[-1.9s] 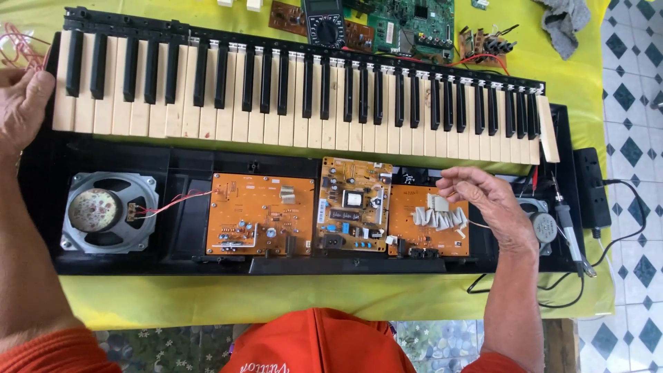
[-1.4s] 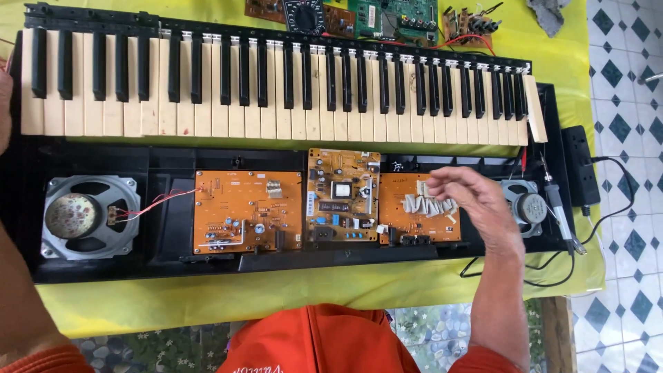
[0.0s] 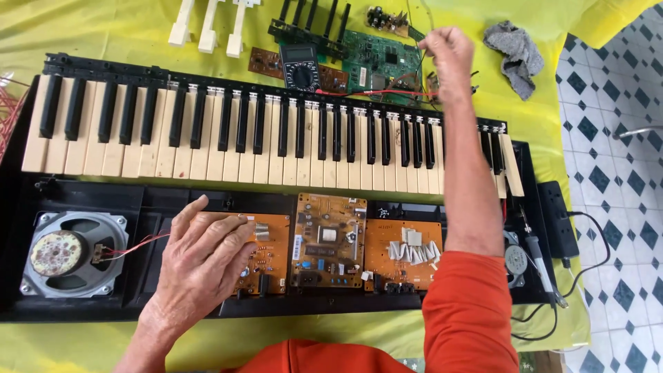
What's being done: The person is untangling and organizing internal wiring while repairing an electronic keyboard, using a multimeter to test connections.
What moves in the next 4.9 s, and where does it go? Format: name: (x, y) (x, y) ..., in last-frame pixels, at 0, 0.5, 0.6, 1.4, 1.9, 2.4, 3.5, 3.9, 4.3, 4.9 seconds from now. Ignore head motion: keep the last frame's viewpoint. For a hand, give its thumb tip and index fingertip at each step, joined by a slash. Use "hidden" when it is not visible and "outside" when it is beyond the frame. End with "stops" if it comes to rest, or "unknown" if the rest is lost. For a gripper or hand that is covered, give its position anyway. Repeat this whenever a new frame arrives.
black multimeter test lead: (425, 47) (443, 48) (439, 50) (449, 53) (484, 25) (482, 7) outside outside (446, 37) (440, 105)
brown ribbon cable with small board: (404, 80) (404, 80) (404, 80) (404, 80) (404, 80) (404, 80) (419, 51) (417, 57) (415, 57) (421, 63)
left hand: (256, 241)/(254, 229) (259, 238)/(257, 224) (260, 237)/(258, 224) (319, 170)/(318, 165) (317, 168)/(310, 162) (311, 167)/(300, 166) (374, 93)/(379, 89) (387, 89)/(387, 98) (381, 90)/(383, 95) (392, 90)/(390, 89)
right hand: (428, 40)/(429, 39) (453, 43)/(455, 35) (448, 47)/(451, 39) (463, 31)/(468, 27) (509, 13)/(511, 10) outside outside outside (453, 20)/(454, 8) (428, 104)/(428, 98)

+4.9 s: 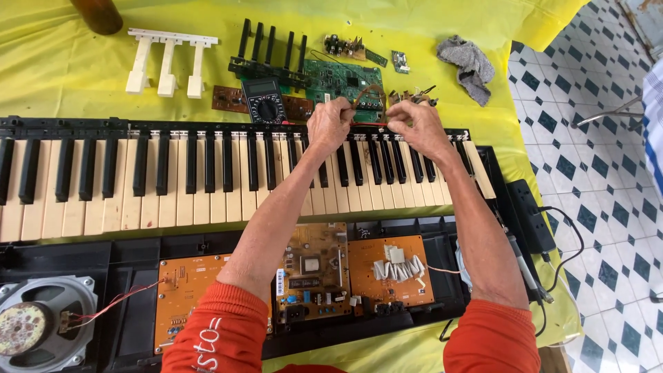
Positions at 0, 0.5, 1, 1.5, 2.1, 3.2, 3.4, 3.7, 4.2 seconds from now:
brown ribbon cable with small board: (371, 88) (372, 88) (373, 85) (372, 79) (382, 75) (383, 107) (385, 96) (385, 109) (384, 104)
left hand: (354, 111)/(352, 110) (354, 113)/(352, 110) (354, 112)/(355, 111) (354, 115)/(351, 112) (351, 121)/(353, 114) (347, 126)/(357, 124) stops
right hand: (388, 122)/(387, 116) (376, 121)/(381, 120) (391, 99)/(390, 97) (388, 96)/(387, 97) (411, 86)/(411, 77) (393, 95)/(396, 92) (396, 81)/(406, 73) (392, 96)/(395, 93) (400, 91)/(402, 89)

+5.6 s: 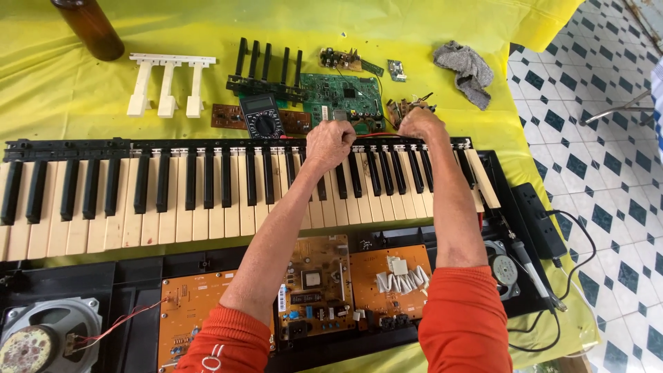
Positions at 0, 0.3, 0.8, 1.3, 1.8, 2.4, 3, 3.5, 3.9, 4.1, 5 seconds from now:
black multimeter test lead: (399, 132) (401, 110) (375, 88) (407, 85) (454, 71) (473, 60) (417, 139) stops
brown ribbon cable with small board: (367, 121) (370, 120) (363, 120) (365, 124) (368, 125) (366, 124) (347, 123) (346, 122) (345, 122) (344, 123) (337, 130)
left hand: (347, 139)/(354, 139) (346, 142)/(354, 143) (351, 144)/(353, 143) (350, 145)/(355, 144) (352, 141)/(350, 145) (350, 141)/(349, 146) (320, 105)/(320, 92) (295, 98)/(307, 91) (298, 99)/(309, 99) (303, 100)/(313, 96) (293, 120)/(300, 115)
right hand: (401, 137)/(401, 134) (403, 103)/(404, 110) (371, 104)/(371, 99) (404, 90)/(405, 87) (458, 66)/(457, 63) (472, 66)/(469, 59) (368, 133)/(358, 132) (340, 123)/(338, 113) (362, 120)/(345, 112) (362, 115)/(350, 112) (335, 126)/(333, 127)

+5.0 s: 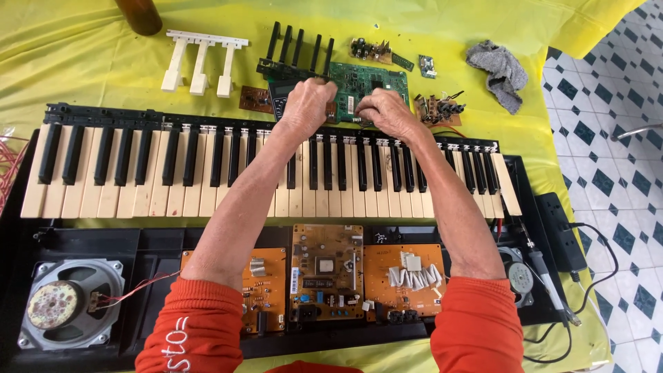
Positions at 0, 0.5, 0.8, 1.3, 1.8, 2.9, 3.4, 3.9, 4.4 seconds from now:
black multimeter test lead: (450, 133) (450, 133) (450, 133) (450, 133) (450, 133) hidden hidden (523, 221) (531, 127)
red multimeter test lead: (450, 127) (450, 127) (450, 127) (450, 127) (450, 127) (450, 127) (450, 127) (524, 236) (560, 140)
brown ribbon cable with small board: (363, 119) hidden hidden hidden (383, 119) stops
black digital multimeter: (282, 98) (282, 98) (282, 98) (282, 98) (292, 100) (290, 111) stops
left hand: (318, 106)/(326, 102) (320, 122)/(326, 118) (325, 121)/(327, 121) (261, 77)/(278, 82) (276, 100)/(275, 91) (218, 167)/(215, 149) (276, 349)/(278, 331) (277, 361)/(279, 342) (289, 346)/(290, 327)
right hand: (360, 115)/(359, 116) (358, 127)/(351, 130) (336, 127)/(345, 134) (338, 128)/(360, 137) (302, 106)/(305, 89) (399, 155)/(396, 127) (502, 232)/(511, 232) (526, 223)/(524, 236) (562, 145)/(583, 135)

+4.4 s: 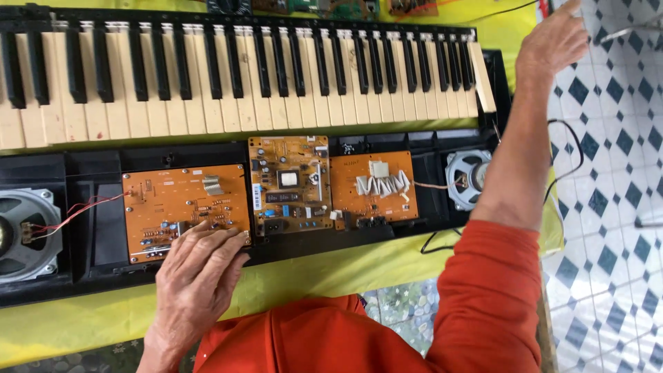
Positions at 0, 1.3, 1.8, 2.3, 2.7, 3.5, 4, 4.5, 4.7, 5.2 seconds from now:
black multimeter test lead: (513, 9) (295, 115) (139, 166) outside (68, 142) (107, 143) (119, 148) (118, 143) (121, 148) (132, 159)
red multimeter test lead: (543, 8) (233, 96) (249, 93) (226, 88) (222, 94) (216, 97) (216, 99) (215, 101) (218, 101) (222, 103)
left hand: (244, 253)/(242, 234) (191, 226)/(190, 220) outside outside outside outside outside outside outside outside
right hand: (544, 29)/(568, 12) (197, 224)/(184, 196) (156, 201)/(155, 196) (156, 226)/(163, 215) (124, 219)/(134, 206) (108, 210)/(110, 204) (107, 211)/(108, 208) (108, 213)/(108, 210) (109, 211)/(109, 209) (113, 212)/(114, 210)

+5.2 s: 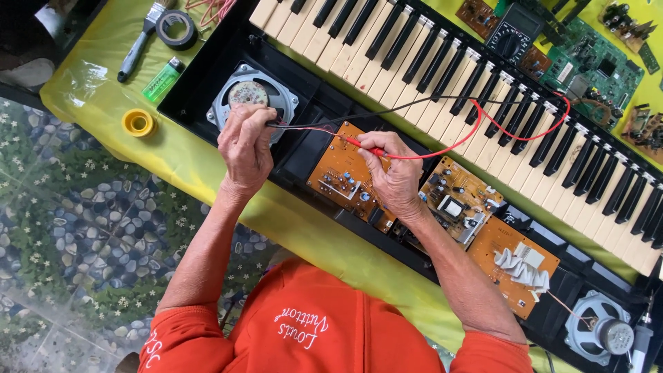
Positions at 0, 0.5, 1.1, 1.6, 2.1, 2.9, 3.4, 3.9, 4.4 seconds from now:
black multimeter test lead: (368, 114) (365, 112) (368, 104) (370, 102) (369, 113) (376, 107) (378, 107) (382, 102) (404, 78)
left hand: (273, 125)/(276, 111) (270, 125)/(276, 110) (273, 123)/(279, 108) (274, 123)/(280, 109) (278, 124)/(280, 111) (281, 122)/(284, 110) (282, 122)/(285, 110) (282, 117)/(287, 111) (328, 136)/(322, 125)
right hand: (357, 146)/(361, 146) (358, 146)/(362, 146) (360, 145)/(363, 144) (359, 145)/(362, 145) (356, 146)/(359, 146) (357, 146)/(359, 145) (359, 146)/(360, 145) (365, 147)/(365, 145) (378, 156)/(379, 144)

